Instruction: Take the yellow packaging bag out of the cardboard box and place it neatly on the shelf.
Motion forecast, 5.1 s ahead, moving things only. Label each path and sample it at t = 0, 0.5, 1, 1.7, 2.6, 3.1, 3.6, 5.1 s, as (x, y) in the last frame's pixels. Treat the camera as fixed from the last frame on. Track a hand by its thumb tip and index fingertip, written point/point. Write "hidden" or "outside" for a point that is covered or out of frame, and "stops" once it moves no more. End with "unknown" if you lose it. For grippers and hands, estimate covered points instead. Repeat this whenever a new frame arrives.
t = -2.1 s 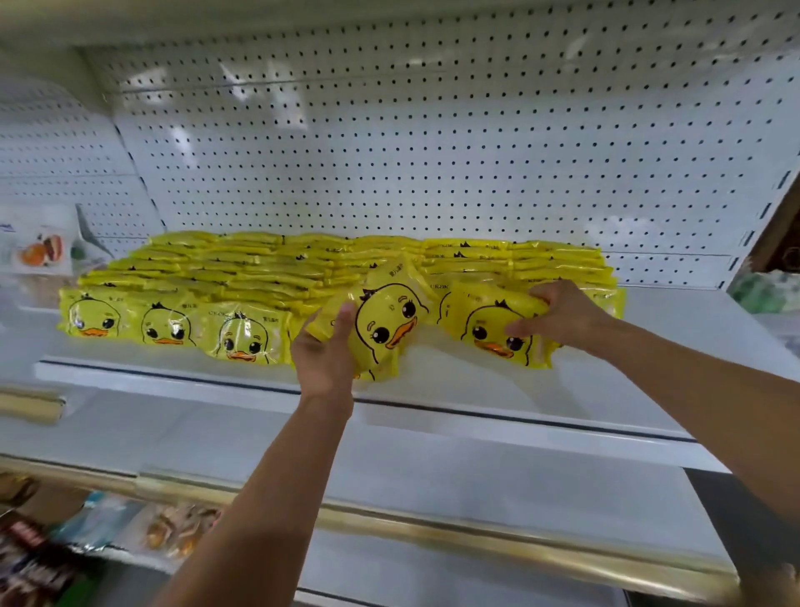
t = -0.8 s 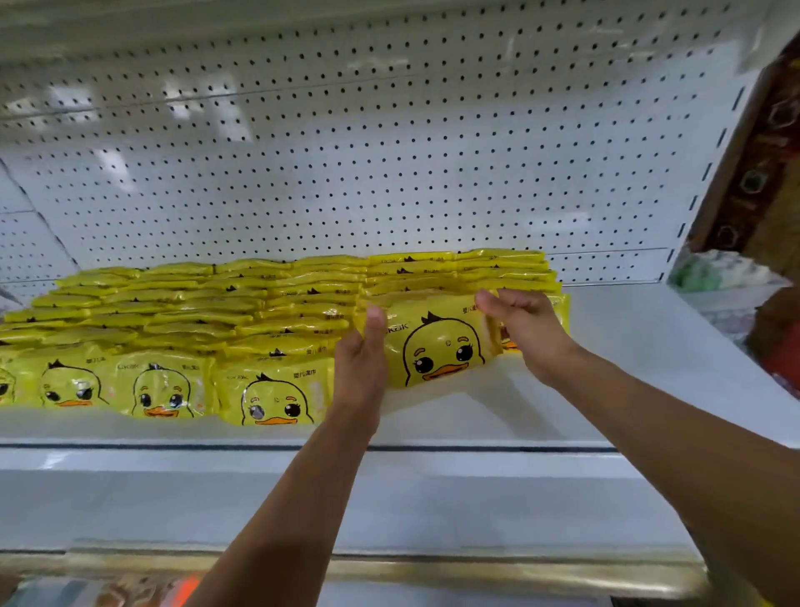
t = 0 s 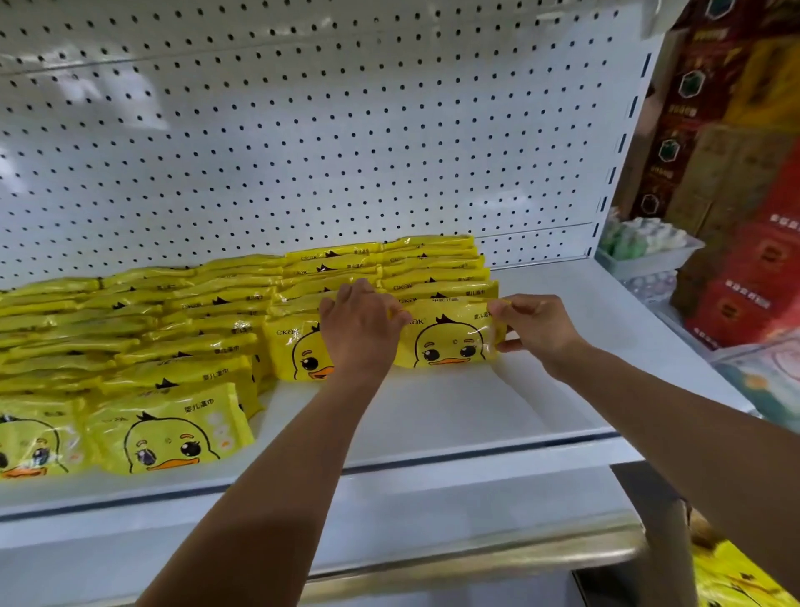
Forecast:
yellow duck wipes pack: hidden hidden hidden outside outside outside outside (312, 475)
yellow duck wipes pack: hidden hidden outside outside outside outside outside (184, 544)
left hand: (408, 305)/(398, 302) (406, 324)/(402, 311) (547, 501)/(552, 507) outside outside outside outside (147, 509)/(163, 493)
right hand: (491, 302)/(487, 313) (519, 316)/(523, 306) (639, 504)/(625, 514) outside outside outside outside (368, 462)/(383, 461)

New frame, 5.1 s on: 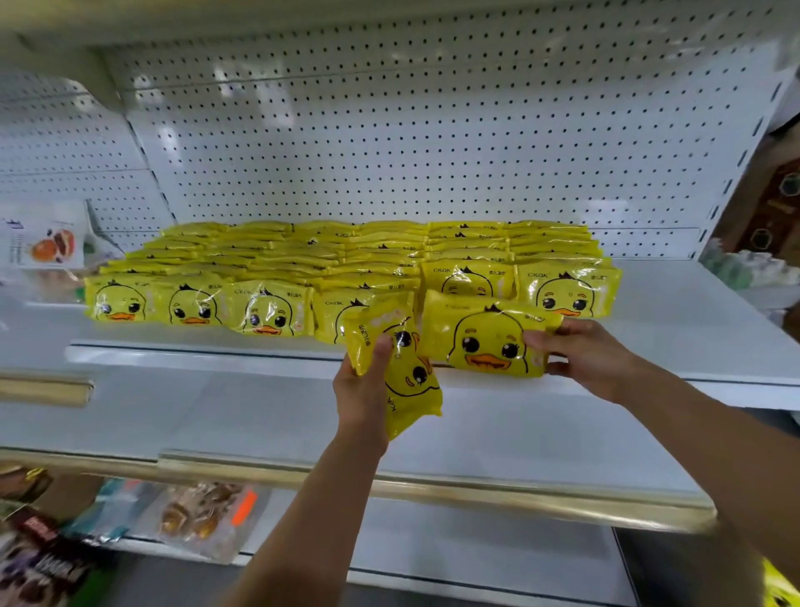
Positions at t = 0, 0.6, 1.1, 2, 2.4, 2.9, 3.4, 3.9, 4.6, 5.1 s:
yellow duck wipes pack: (488, 338) (471, 299) stops
yellow duck wipes pack: (396, 369) (407, 339) (444, 339) (570, 310) (575, 301) stops
left hand: (388, 336)/(385, 338) (388, 305)/(389, 317) (420, 302)/(439, 317) (566, 310)/(543, 291) (560, 297)/(544, 268) (571, 296)/(559, 284) (707, 439)/(707, 448) outside outside outside
right hand: (523, 340)/(531, 343) (489, 301)/(499, 303) (493, 265)/(510, 259) (613, 288)/(611, 293) (617, 298)/(617, 293) (637, 316)/(639, 301) (793, 458)/(782, 446) outside outside outside

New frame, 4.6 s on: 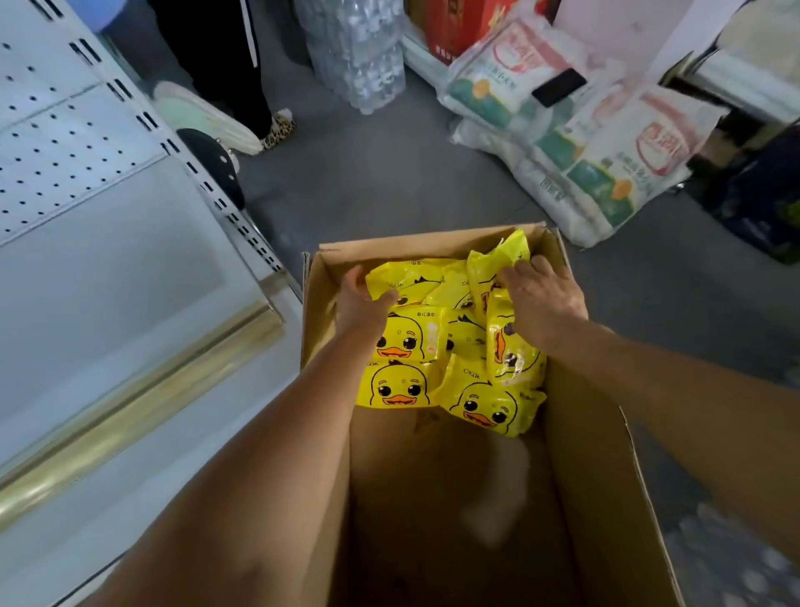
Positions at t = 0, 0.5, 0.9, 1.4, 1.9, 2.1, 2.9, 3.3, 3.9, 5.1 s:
yellow duck wipes pack: (512, 338) (488, 354) (420, 438) outside hidden hidden hidden hidden hidden hidden
yellow duck wipes pack: (410, 283) (396, 313) (337, 396) outside hidden hidden hidden hidden hidden hidden
left hand: (396, 290)/(370, 270) (376, 290)/(377, 297) (306, 349)/(329, 342) outside unknown
right hand: (513, 310)/(501, 272) (487, 331)/(507, 321) (365, 354)/(375, 345) outside unknown

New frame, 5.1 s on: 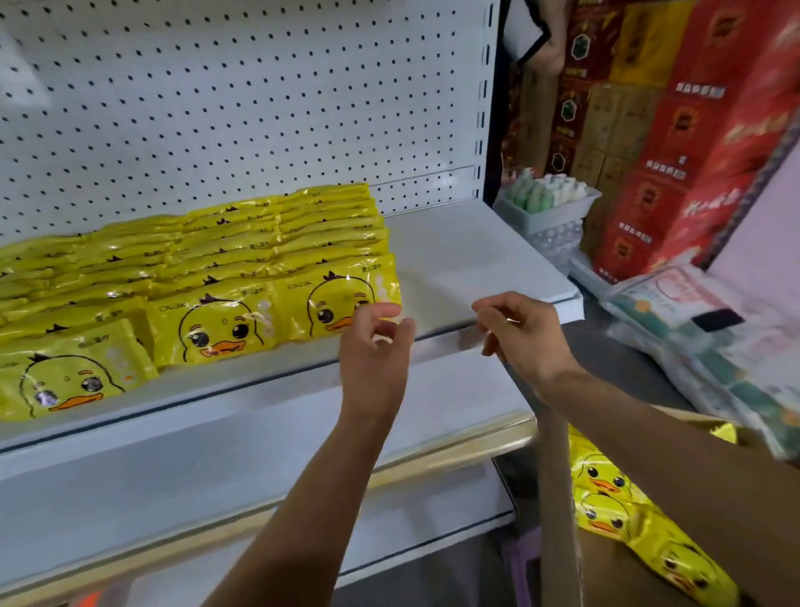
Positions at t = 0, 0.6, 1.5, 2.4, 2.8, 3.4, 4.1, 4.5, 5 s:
yellow duck wipes pack: hidden (738, 440) (711, 465) (741, 507) (679, 473) (511, 322) (392, 252) (413, 164) (438, 201)
yellow duck wipes pack: (604, 473) (604, 473) (614, 476) (668, 483) (622, 482) (479, 388) (341, 322) (310, 222) (328, 179)
left hand: (408, 318)/(401, 311) (646, 467)/(645, 464) (623, 477)/(616, 443) (686, 452)/(677, 450) (678, 454)/(631, 434) (481, 324)/(442, 320) (325, 262)/(305, 276) (284, 175)/(269, 210) (329, 152)/(318, 175)
right hand: (485, 311)/(475, 312) (704, 455)/(696, 459) (716, 452)/(708, 434) (721, 459)/(752, 464) (645, 381)/(642, 378) (566, 339)/(561, 337) (429, 264)/(422, 245) (444, 181)/(444, 169) (457, 205)/(457, 195)

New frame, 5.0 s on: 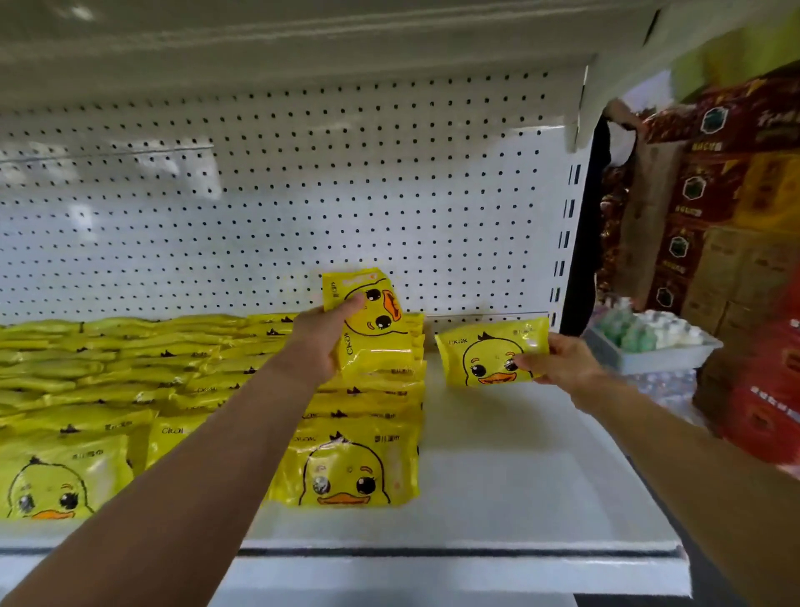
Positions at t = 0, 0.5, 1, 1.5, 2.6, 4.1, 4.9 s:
yellow duck wipes pack: (494, 354) (473, 334) (472, 334) (506, 342) hidden hidden hidden
yellow duck wipes pack: (369, 322) (380, 314) (404, 309) (497, 321) (474, 338) stops
left hand: (374, 296)/(362, 312) (374, 293)/(370, 299) (410, 286)/(402, 291) (492, 332)/(482, 314) (474, 315)/(458, 299) outside outside
right hand: (516, 364)/(519, 352) (492, 345)/(499, 339) (502, 315)/(519, 315) (514, 321)/(513, 310) (520, 330)/(530, 322) outside outside

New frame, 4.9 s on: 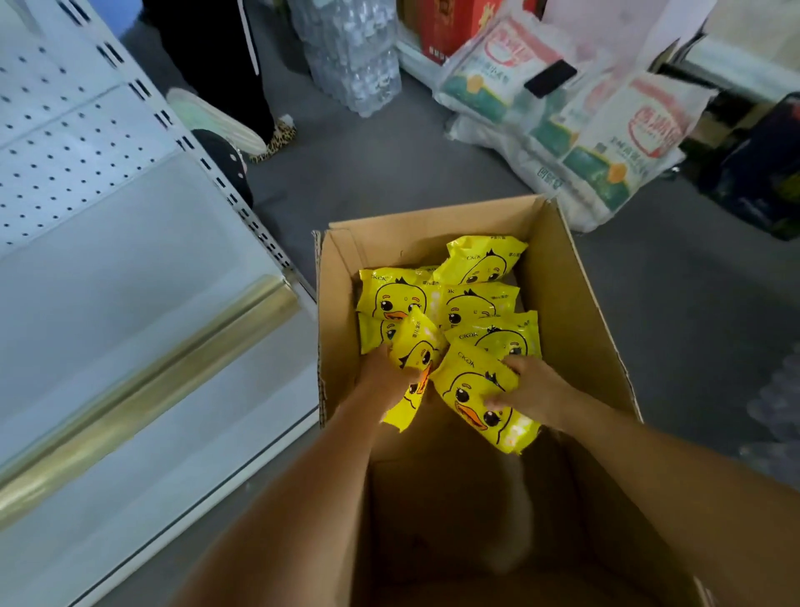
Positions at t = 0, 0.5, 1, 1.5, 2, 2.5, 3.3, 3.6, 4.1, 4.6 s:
yellow duck wipes pack: (485, 398) (528, 316) hidden hidden outside outside hidden hidden hidden hidden
yellow duck wipes pack: (410, 365) (336, 314) hidden hidden hidden hidden hidden outside outside outside
left hand: (426, 375)/(406, 358) (332, 266)/(355, 264) unknown
right hand: (478, 408)/(495, 361) (529, 325)/(476, 268) unknown

